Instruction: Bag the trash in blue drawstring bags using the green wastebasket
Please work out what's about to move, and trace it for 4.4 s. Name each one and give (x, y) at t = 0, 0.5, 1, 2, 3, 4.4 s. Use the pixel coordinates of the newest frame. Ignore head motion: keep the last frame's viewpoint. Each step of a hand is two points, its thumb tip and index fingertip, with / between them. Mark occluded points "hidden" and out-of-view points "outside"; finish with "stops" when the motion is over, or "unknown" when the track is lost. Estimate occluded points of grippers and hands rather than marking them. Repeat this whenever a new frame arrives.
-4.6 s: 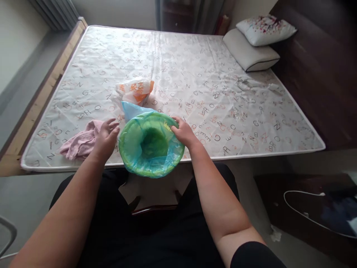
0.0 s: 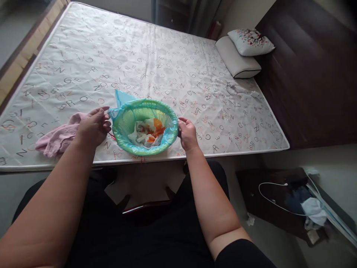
green plastic wastebasket: (146, 128) (147, 122) (147, 122) (147, 122) (142, 123) (152, 106)
blue drawstring trash bag: (146, 130) (150, 123) (146, 123) (147, 123) (141, 124) (150, 127)
left hand: (105, 111)/(107, 107) (116, 116)/(112, 103) (109, 107)/(121, 106) (88, 107)/(111, 106) (105, 111)/(119, 112) (116, 116)/(136, 107)
right hand: (178, 119)/(180, 119) (188, 115)/(187, 106) (185, 117)/(183, 111) (168, 124)/(170, 123) (166, 124)/(169, 126) (151, 123)/(151, 109)

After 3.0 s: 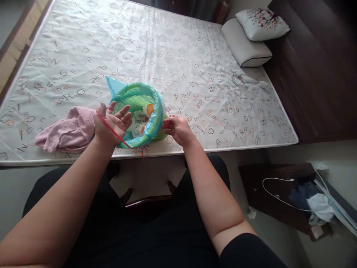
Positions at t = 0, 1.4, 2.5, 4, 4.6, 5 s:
green plastic wastebasket: (139, 115) (150, 104) stops
blue drawstring trash bag: (139, 118) (149, 120) (159, 118) (153, 117) (153, 116) (144, 113)
left hand: (100, 103)/(116, 104) (110, 108)/(132, 99) (43, 59)/(101, 76) (149, 98)/(150, 113) (152, 101)/(154, 108) (174, 122)/(172, 111)
right hand: (166, 117)/(169, 119) (149, 115)/(149, 100) (189, 76)/(181, 79) (156, 116)/(130, 91) (169, 85)/(165, 87) (186, 75)/(178, 75)

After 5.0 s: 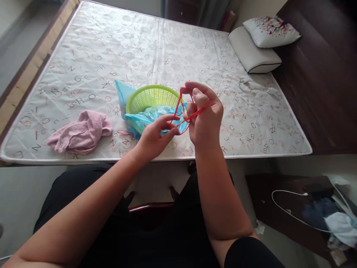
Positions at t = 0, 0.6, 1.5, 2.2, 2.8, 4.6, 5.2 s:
blue drawstring trash bag: (151, 121) (156, 120) (160, 114) (159, 118) (156, 116) (159, 124) (154, 125)
left hand: (179, 130)/(178, 119) (123, 93)/(120, 94) (120, 96)/(115, 91) (124, 102)/(116, 98) (95, 88)/(101, 87) (169, 128)/(171, 132) (178, 132)/(179, 141)
right hand: (194, 85)/(185, 84) (212, 85)/(205, 85) (238, 84)/(242, 63) (224, 93)/(232, 88) (246, 92)/(244, 89) (184, 98)/(182, 89) (173, 111)/(171, 94)

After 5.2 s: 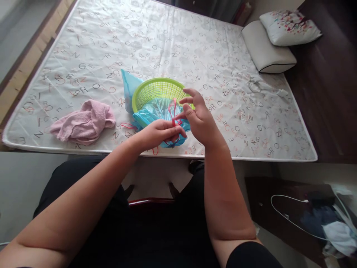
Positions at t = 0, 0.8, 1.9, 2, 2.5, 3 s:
blue drawstring trash bag: (161, 119) (166, 123) (164, 126) (164, 127) (162, 121) (162, 119)
left hand: (186, 129)/(185, 138) (174, 108)/(168, 115) (161, 108)/(161, 114) (164, 111)/(163, 117) (176, 124)/(169, 130) (144, 98)/(144, 108)
right hand: (183, 106)/(181, 87) (174, 115)/(177, 118) (166, 112)/(166, 121) (168, 109)/(166, 122) (168, 108)/(164, 114) (214, 92)/(210, 105)

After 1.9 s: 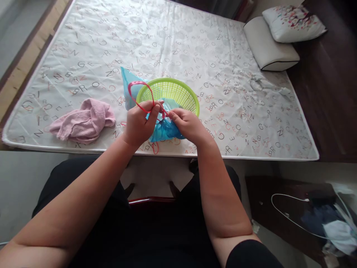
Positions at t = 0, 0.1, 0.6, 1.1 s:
blue drawstring trash bag: (165, 125) (165, 126) (163, 120) (162, 118)
left hand: (162, 107)/(162, 112) (165, 109)/(164, 116) (176, 123)/(169, 129) (144, 96)/(144, 107)
right hand: (166, 111)/(167, 120) (168, 107)/(167, 120) (168, 106)/(164, 113) (216, 90)/(212, 103)

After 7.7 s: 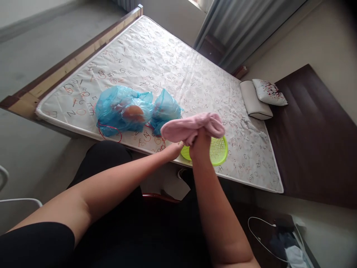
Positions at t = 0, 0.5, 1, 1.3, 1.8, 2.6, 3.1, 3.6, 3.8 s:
blue drawstring trash bag: (166, 109) (165, 114) (168, 111) (169, 113) (170, 114) (166, 116) (168, 118) (167, 120) (166, 120)
pink towel: hidden (175, 140) (188, 139) stops

